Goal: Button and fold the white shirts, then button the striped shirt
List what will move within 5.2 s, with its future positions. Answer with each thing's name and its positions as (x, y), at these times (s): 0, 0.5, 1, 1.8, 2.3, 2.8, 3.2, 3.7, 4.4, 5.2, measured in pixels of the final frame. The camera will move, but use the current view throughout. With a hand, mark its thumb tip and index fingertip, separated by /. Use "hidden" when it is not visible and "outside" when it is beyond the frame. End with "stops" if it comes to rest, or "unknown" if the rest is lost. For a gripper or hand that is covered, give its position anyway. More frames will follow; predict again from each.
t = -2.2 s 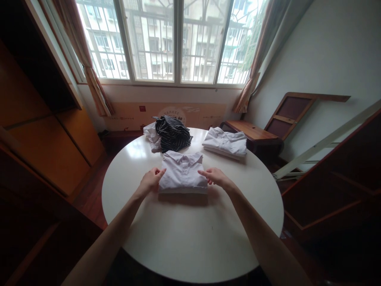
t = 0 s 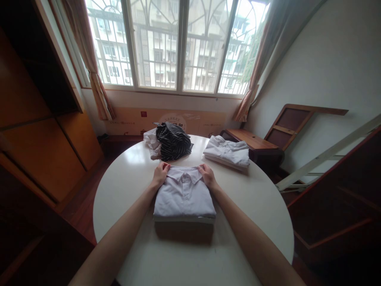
folded white shirt: (185, 194) (186, 196) (187, 194) (184, 194) (185, 194) (179, 186) (178, 184) (177, 183) stops
left hand: (170, 166)/(170, 168) (183, 168)/(182, 161) unknown
right hand: (199, 168)/(198, 169) (197, 171)/(198, 169) (195, 168)/(190, 165) (194, 175)/(191, 172) (189, 178)/(192, 170) (194, 184)/(198, 182) (185, 174)/(186, 167) (182, 177)/(184, 170) stops

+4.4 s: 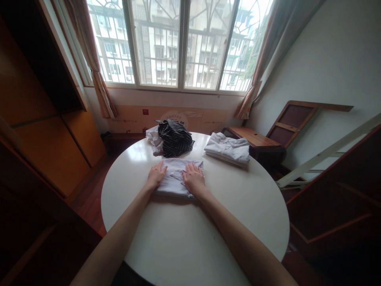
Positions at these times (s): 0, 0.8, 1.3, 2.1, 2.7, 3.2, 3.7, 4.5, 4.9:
folded white shirt: (177, 178) (177, 177) (177, 178) (179, 182) (186, 181) (189, 180) (188, 185) (183, 185) (183, 189)
left hand: (166, 166)/(164, 161) (170, 171)/(170, 170) (165, 166)/(168, 169) (160, 174)/(164, 162) (167, 170)/(163, 169) (169, 180)/(173, 168) (171, 175)/(174, 180) (169, 164)/(173, 165) (170, 166)/(170, 165)
right hand: (183, 172)/(186, 166) (184, 173)/(185, 166) (184, 174)/(185, 168) (188, 174)/(182, 173) (194, 171)/(196, 164) (204, 165)/(211, 163) (202, 167)/(206, 163) (201, 167)/(201, 167) (200, 167)/(201, 167)

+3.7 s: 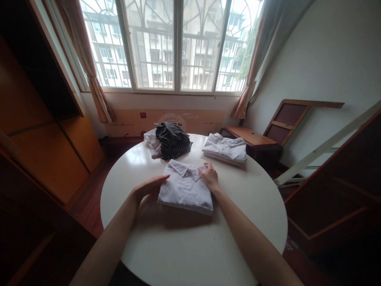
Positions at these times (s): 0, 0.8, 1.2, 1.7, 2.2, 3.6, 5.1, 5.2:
folded white shirt: (186, 187) (182, 187) (182, 191) (175, 187) stops
left hand: (170, 177)/(172, 182) (168, 167)/(172, 167) (168, 168)/(169, 167) (160, 166)/(162, 164) (160, 163)/(166, 163) (161, 168)/(159, 168) (159, 164)/(158, 166) (159, 165)/(159, 167)
right hand: (200, 168)/(204, 164) (199, 168)/(200, 168) (198, 168)/(199, 168) (190, 170)/(184, 171) (188, 176)/(183, 170) (188, 174)/(186, 170) stops

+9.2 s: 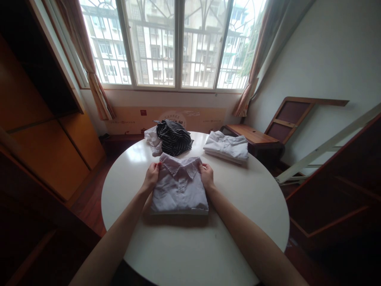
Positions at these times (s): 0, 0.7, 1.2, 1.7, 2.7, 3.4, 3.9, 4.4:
folded white shirt: (179, 186) (179, 186) (178, 186) (178, 187) (179, 185) (177, 192) (206, 162) (226, 140)
right hand: (198, 162)/(200, 165) (198, 162)/(200, 165) (198, 162)/(200, 165) (198, 163)/(199, 165) (191, 172)/(188, 170) (189, 176)/(184, 174) (217, 156)/(213, 158) (238, 135)/(236, 136)

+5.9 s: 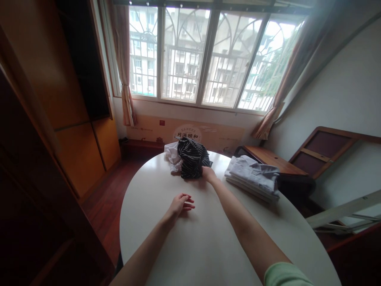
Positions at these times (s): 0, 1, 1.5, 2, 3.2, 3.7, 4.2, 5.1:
black striped shirt: (193, 158) (197, 172) (202, 176) (202, 179) (209, 205) (209, 221) (206, 222) (234, 215)
crumpled white shirt: (173, 156) (173, 156) (173, 156) (173, 156) (173, 156) (173, 156) (197, 173) (183, 166)
left hand: (189, 196)/(190, 198) (183, 193)/(181, 189) (185, 192)/(179, 184) (186, 193)/(182, 188) (186, 202)/(188, 200) (211, 202)/(210, 196) (194, 176)/(191, 170) (193, 183)/(194, 172)
right hand: (204, 172)/(202, 173) (219, 199)/(214, 196) (227, 197)/(229, 198) (224, 196)/(222, 193) (212, 220)/(213, 220) (215, 215)/(212, 195) (230, 216)/(226, 207) (251, 218)/(249, 211)

